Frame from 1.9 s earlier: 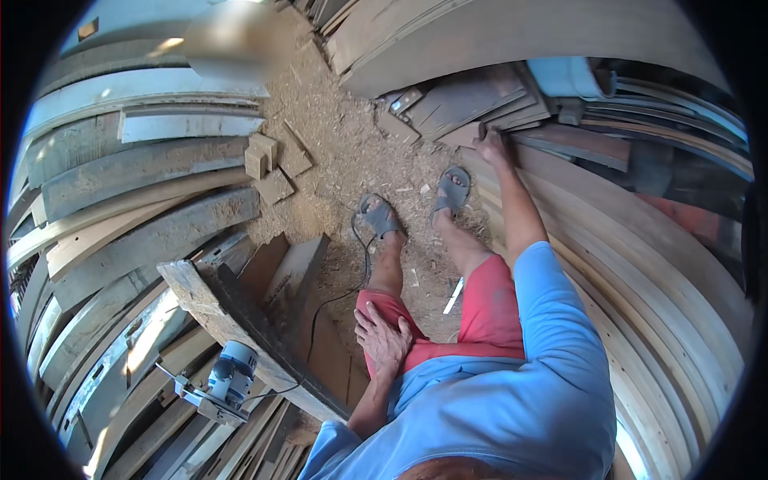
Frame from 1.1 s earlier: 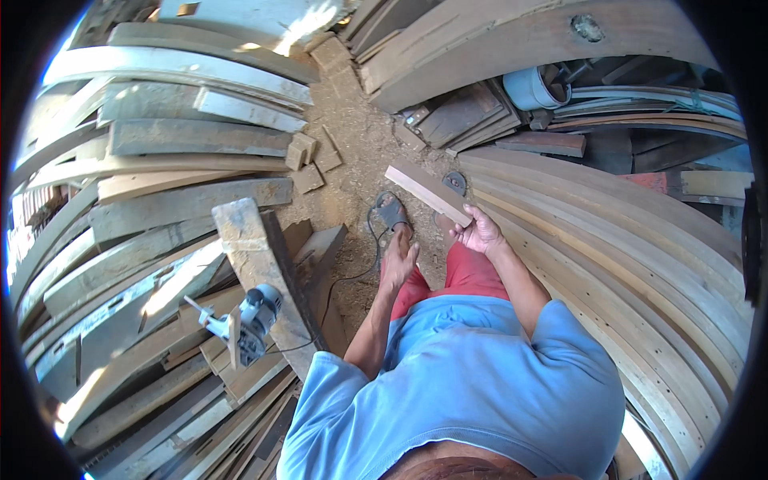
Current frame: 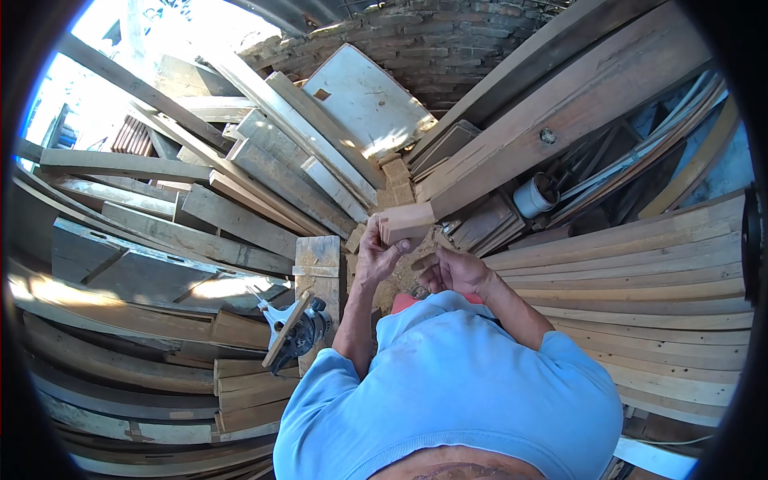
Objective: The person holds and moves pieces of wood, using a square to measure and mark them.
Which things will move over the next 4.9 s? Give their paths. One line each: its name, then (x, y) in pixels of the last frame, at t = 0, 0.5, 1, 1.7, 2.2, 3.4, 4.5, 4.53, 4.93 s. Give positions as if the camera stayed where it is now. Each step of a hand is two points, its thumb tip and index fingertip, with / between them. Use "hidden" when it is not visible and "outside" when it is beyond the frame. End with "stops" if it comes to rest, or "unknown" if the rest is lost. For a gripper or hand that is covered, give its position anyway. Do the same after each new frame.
short light wood block: (406, 222) (408, 230) (375, 240) (371, 251) (384, 249) (401, 260) (435, 266) (439, 265) (466, 269)
left hand: (409, 245)/(397, 216) (375, 244)/(369, 221) (355, 238)/(390, 240) (351, 244)/(381, 246) (367, 244)/(387, 248) (369, 239)/(394, 235) (430, 249)/(438, 251) (435, 250)/(443, 251) (462, 256)/(468, 263)
right hand: (441, 243)/(417, 267) (421, 237)/(417, 231) (393, 271)/(384, 245) (396, 280)/(384, 268) (417, 273)/(410, 265) (421, 273)/(414, 282) (485, 245)/(488, 245) (496, 239)/(499, 239) (558, 230)/(560, 233)

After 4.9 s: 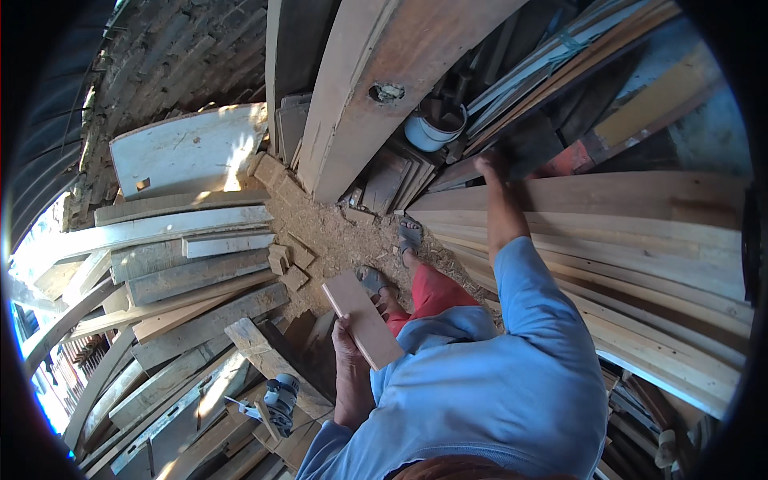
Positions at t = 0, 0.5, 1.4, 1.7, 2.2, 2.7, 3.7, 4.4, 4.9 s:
short light wood block: (362, 319) (369, 321) (329, 323) (279, 346) (268, 376) (282, 410) (327, 360) (311, 369) (313, 369)
longer dark wood plank: (462, 172) (459, 173) (359, 252) (284, 314) (254, 346) (225, 374) (256, 387) (267, 379) (266, 388)
left hand: (347, 318)/(367, 297) (356, 320)/(374, 305) (303, 325)/(325, 299) (260, 356)/(263, 331) (261, 381)/(256, 364) (253, 434)/(237, 397) (266, 421)/(239, 397) (290, 416)/(259, 399) (247, 421)/(243, 395)
right hand: (481, 158)/(485, 157) (483, 161)/(489, 162) (402, 272)/(408, 248) (344, 351)/(337, 332) (305, 374)/(293, 335) (297, 424)/(278, 401) (337, 371)/(322, 350) (322, 381)/(307, 358) (321, 380)/(310, 358)

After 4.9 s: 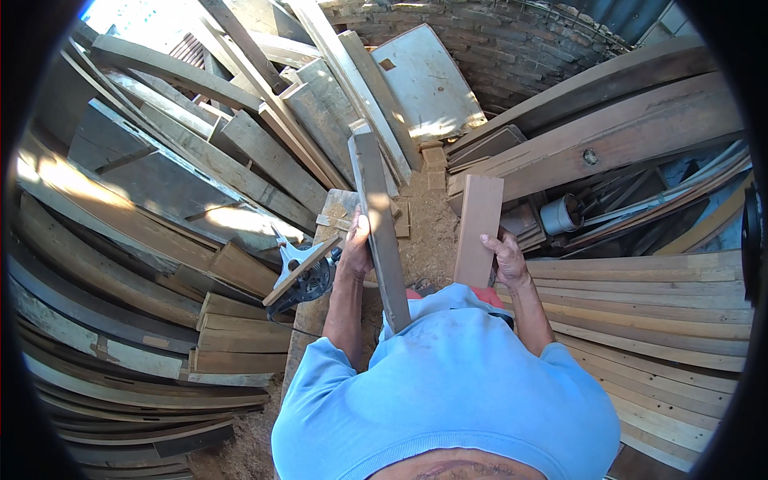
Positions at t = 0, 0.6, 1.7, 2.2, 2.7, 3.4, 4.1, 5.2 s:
short light wood block: (479, 230) (474, 240) (474, 239) (483, 244) (486, 247) (490, 242) (475, 242) (476, 238)
longer dark wood plank: (380, 230) (388, 244) (394, 247) (397, 250) (408, 247) (409, 240) (398, 246) (379, 241)
left hand: (363, 219)/(379, 204) (366, 220)/(394, 223) (378, 227)/(395, 230) (385, 223)/(400, 230) (395, 216)/(414, 230) (396, 209)/(410, 216) (383, 220)/(395, 225) (360, 218)/(390, 218)
right hand: (484, 238)/(477, 225) (480, 244)/(474, 234) (483, 241)/(472, 238) (491, 247)/(479, 246) (492, 251)/(483, 249) (501, 243)/(487, 238) (488, 243)/(475, 239) (486, 250)/(476, 236)

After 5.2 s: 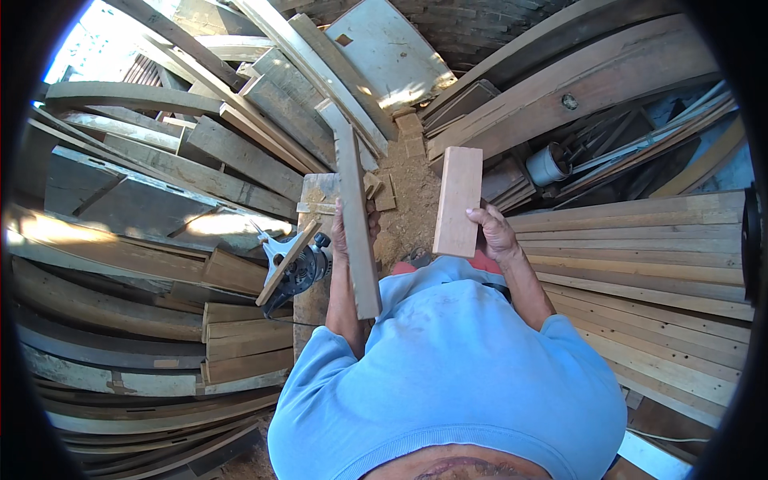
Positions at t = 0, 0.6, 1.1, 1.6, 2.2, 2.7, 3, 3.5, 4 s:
short light wood block: (458, 202) (448, 196) (447, 208) (469, 201) (469, 199) (487, 197) (485, 208) (482, 238) (479, 236)
longer dark wood plank: (358, 221) (362, 228) (370, 226) (354, 197) (372, 218) (368, 229) (367, 228) (366, 226) (363, 221)
left hand: (333, 200)/(365, 194) (337, 211)/(376, 195) (348, 208)/(381, 193) (377, 215)/(362, 188) (391, 229)/(378, 203) (388, 244)/(376, 226) (386, 242)/(374, 225) (381, 241)/(371, 228) (345, 224)/(347, 203)
right hand: (471, 212)/(458, 199) (455, 231)/(452, 195) (458, 218)/(452, 205) (481, 201)/(458, 187) (480, 199)/(458, 183) (497, 198)/(488, 178) (488, 210)/(483, 195) (482, 249)/(480, 236) (480, 247)/(478, 234)

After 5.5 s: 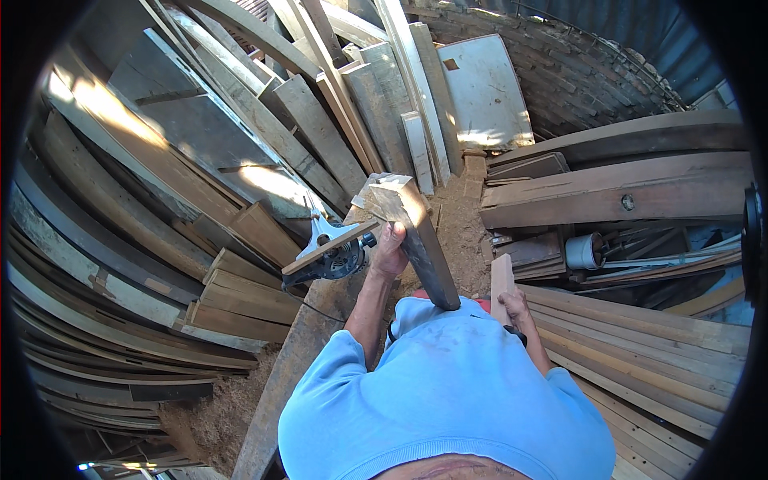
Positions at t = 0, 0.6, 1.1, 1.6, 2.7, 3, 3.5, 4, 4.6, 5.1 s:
short light wood block: (503, 288) (504, 297) (510, 308) (531, 304) (519, 272) (515, 267) (509, 248) stops
longer dark wood plank: (418, 240) (420, 244) (439, 244) (471, 246) (491, 252) (489, 258) (466, 272) (373, 327) (333, 356) (299, 335)
left hand: (395, 228)/(412, 211) (396, 227)/(414, 212) (411, 217)/(427, 211) (453, 216)/(461, 216) (477, 228)/(476, 229) (476, 235)/(474, 237) (448, 255)/(454, 249) (316, 330)/(343, 304) (308, 361)/(312, 343) (286, 346)/(266, 329)
right hand: (501, 299)/(500, 288) (505, 302)/(503, 296) (522, 305)/(518, 305) (548, 306)/(550, 304) (545, 267)/(542, 265) (544, 254)/(543, 248) (526, 274)/(526, 275) (427, 327)/(415, 332) (359, 352)/(361, 352) (311, 320)/(318, 335)

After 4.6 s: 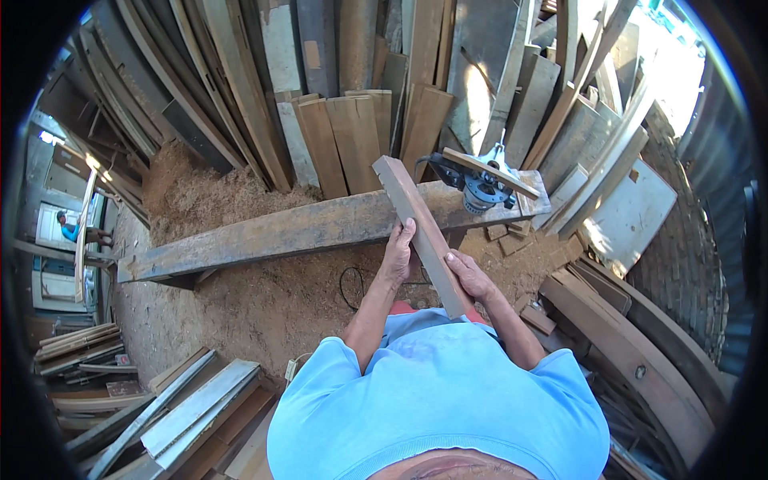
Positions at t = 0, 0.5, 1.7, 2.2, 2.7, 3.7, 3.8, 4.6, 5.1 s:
longer dark wood plank: (422, 238) (427, 194) (349, 216) (363, 208) (338, 222) (336, 190) (334, 189) (330, 184) (346, 190)
left hand: (409, 219)/(419, 212) (421, 189)/(406, 164) (347, 223)/(361, 202) (348, 221)/(359, 201) (345, 215)/(360, 192) (335, 192)/(344, 178) (332, 192)/(341, 177) (328, 191)/(330, 175) (340, 200)/(348, 189)
right hand: (446, 256)/(436, 258) (448, 197)/(430, 212) (413, 316)/(405, 317) (347, 340)/(343, 342) (363, 351)/(358, 351) (376, 349)/(372, 349) (378, 349)/(375, 350) (387, 341)/(385, 348) (384, 349)/(387, 356)

